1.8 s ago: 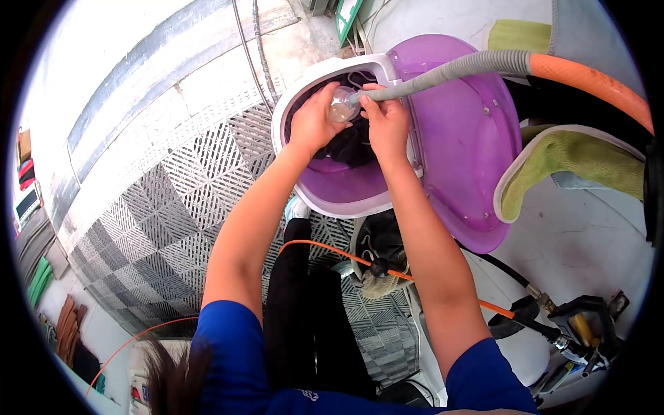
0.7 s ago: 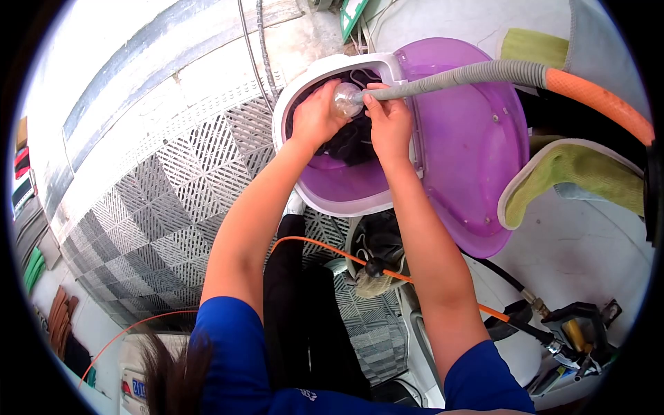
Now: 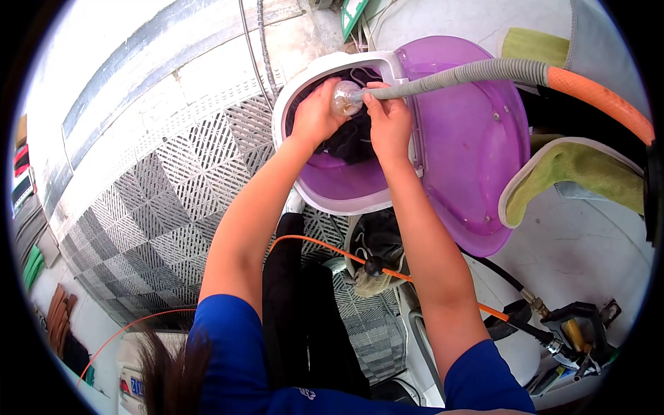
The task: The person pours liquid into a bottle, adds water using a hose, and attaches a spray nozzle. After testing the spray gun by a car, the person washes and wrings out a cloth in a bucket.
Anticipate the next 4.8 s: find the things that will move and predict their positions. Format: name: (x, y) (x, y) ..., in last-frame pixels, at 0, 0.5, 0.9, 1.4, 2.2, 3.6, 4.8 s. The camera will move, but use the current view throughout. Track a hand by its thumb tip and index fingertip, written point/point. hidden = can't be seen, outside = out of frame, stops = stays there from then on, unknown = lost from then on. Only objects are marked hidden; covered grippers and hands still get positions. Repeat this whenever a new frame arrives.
uncapped HELMOL bottle of foamy yellow liquid: (344, 101) (345, 101) (345, 102) (345, 102) (347, 123) hidden hidden
left hand: (348, 117)/(339, 79) (350, 111)/(338, 80) (352, 112)/(339, 81) (351, 112)/(339, 81) (360, 146)/(337, 92) unknown
right hand: (365, 95)/(368, 88) (365, 97)/(368, 90) (367, 99)/(370, 91) (368, 99)/(370, 92) (413, 157)/(426, 132) unknown

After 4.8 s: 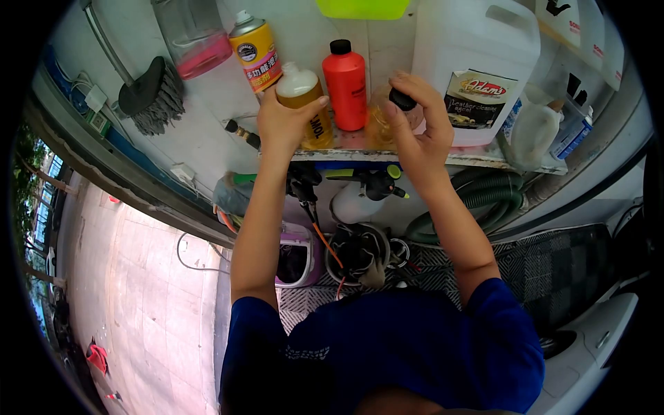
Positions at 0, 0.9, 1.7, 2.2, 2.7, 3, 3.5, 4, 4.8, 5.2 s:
clear HELMOL bottle of amber concentrate: (390, 120) (360, 243) (336, 228) (316, 219) (317, 224) (267, 162) (247, 111) (245, 106) (239, 99) (238, 99)
black bottle cap: (403, 99) (359, 198) (365, 177) (363, 157) (374, 123) (338, 146) (286, 134) (284, 132) stops
left hand: (324, 100)/(288, 82) (366, 274)/(351, 218) (336, 271)/(316, 205) (322, 265)/(308, 197) (316, 269)/(308, 200) (281, 207)/(246, 150) (242, 141)/(230, 97) (234, 135)/(227, 88) (224, 128)/(223, 80) (222, 123)/(223, 80)
right hand: (388, 105)/(400, 83) (364, 209)/(340, 195) (376, 188)/(344, 172) (372, 169)/(337, 148) (383, 133)/(352, 115) (329, 146)/(312, 119) (281, 127)/(288, 89) (277, 130)/(288, 92) stops

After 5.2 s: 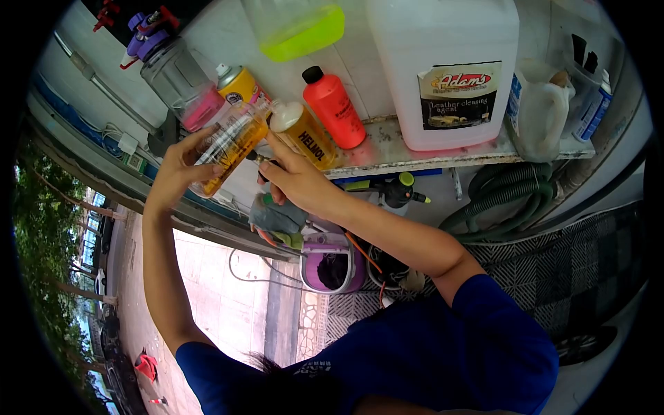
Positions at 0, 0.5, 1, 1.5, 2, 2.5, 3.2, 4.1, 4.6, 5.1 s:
clear HELMOL bottle of amber concentrate: (228, 146) (226, 146) (226, 145) (228, 147) (226, 144) (226, 144) (320, 218) (377, 248) (373, 252) (378, 155)
black bottle cap: (266, 166) (265, 165) (267, 165) (268, 165) (269, 165) (270, 165) (344, 154) (350, 201) (354, 229) (356, 120)
left hand: (216, 170)/(216, 131) (214, 166)/(215, 128) (213, 164)/(215, 128) (215, 167)/(215, 131) (214, 166)/(216, 129) (214, 165)/(216, 128) (316, 251)/(296, 207) (344, 279)/(349, 228) (328, 274)/(357, 230) (309, 221)/(311, 210)

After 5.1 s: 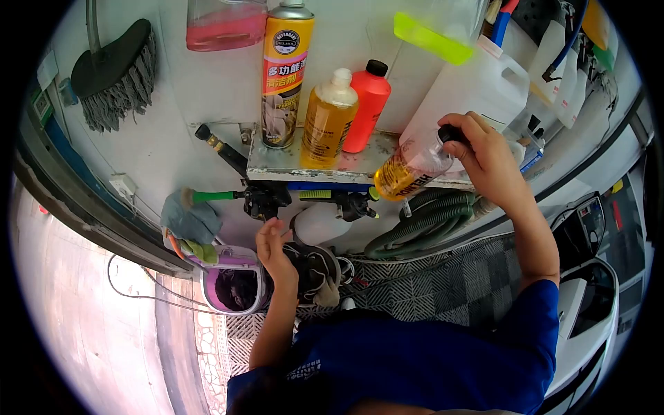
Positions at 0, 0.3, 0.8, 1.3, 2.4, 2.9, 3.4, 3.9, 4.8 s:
clear HELMOL bottle of amber concentrate: (415, 166) (395, 125) stops
black bottle cap: (451, 134) (422, 87) (414, 82) stops
black spray gun: (264, 198) (264, 198) (303, 262) (369, 269) (365, 314) (349, 305) (320, 291) (279, 305) (269, 291)
green nozzle with brush tip: (212, 196) (212, 196) (235, 232) (319, 213) (410, 284) (374, 286) (364, 296) (352, 307) (325, 312)
left hand: (279, 229)/(274, 216) (223, 201)/(228, 199) (249, 236)/(273, 236) (349, 301)/(344, 295) (378, 325)/(362, 319) (361, 319)/(350, 305) (341, 294)/(329, 284) (308, 311)/(305, 299) (314, 301)/(310, 278)
right hand: (446, 151)/(442, 129) (421, 100)/(422, 77) (328, 270)/(319, 245) (376, 281)/(367, 285) (378, 323)/(380, 325) (383, 299)/(393, 308) (375, 229)/(361, 247) (355, 312)/(354, 330) (362, 313)/(371, 314)

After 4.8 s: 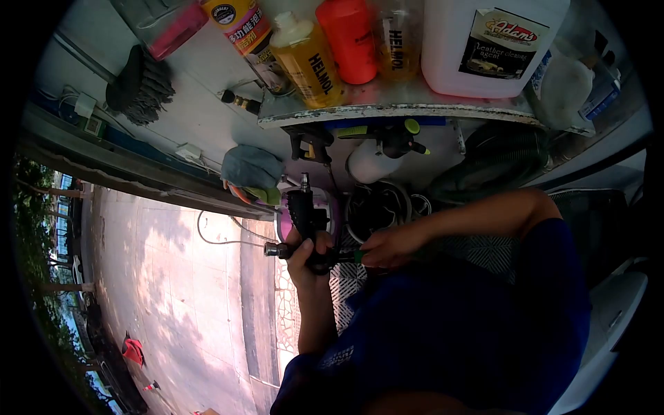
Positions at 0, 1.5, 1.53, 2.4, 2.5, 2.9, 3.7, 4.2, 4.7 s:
black spray gun: (305, 230) (346, 223) (345, 224) (346, 218) (348, 217) (359, 211) (377, 212) (378, 215) (293, 240)
green nozzle with brush tip: (363, 255) (379, 245) (378, 246) (387, 244) (393, 241) (400, 242) (415, 240) (440, 239) hidden
left hand: (307, 244)/(311, 220) (343, 232)/(333, 206) (341, 233)/(332, 206) (344, 229)/(335, 199) (347, 227)/(340, 197) (357, 220)/(352, 194) (378, 221)/(373, 195) (376, 226)/(366, 200) (297, 245)/(279, 230)
right hand: (365, 263)/(381, 267) (389, 254)/(384, 243) (389, 255)/(385, 245) (393, 252)/(391, 247) (395, 251)/(393, 246) (399, 249)/(398, 244) (422, 247)/(419, 243) (441, 247)/(440, 230) unknown

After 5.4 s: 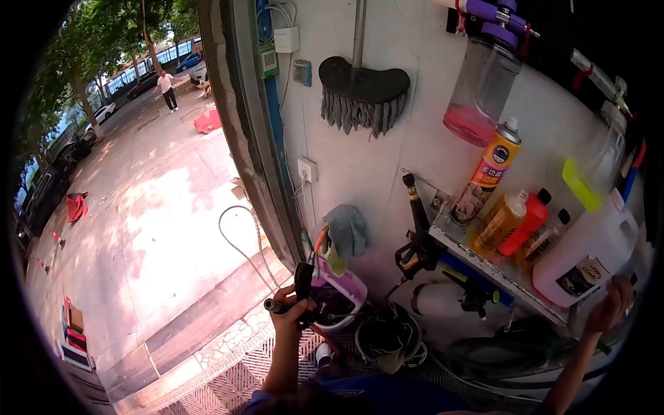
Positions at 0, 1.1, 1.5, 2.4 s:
black spray gun: (300, 294) (224, 271) (283, 275) (327, 347)
left hand: (305, 302)/(295, 286) (230, 278)/(222, 270) (286, 284)/(273, 263) (332, 360)/(328, 337)
right hand: (611, 286)/(611, 283) (243, 168)/(233, 142) (282, 299)/(287, 263) (343, 352)/(332, 330)

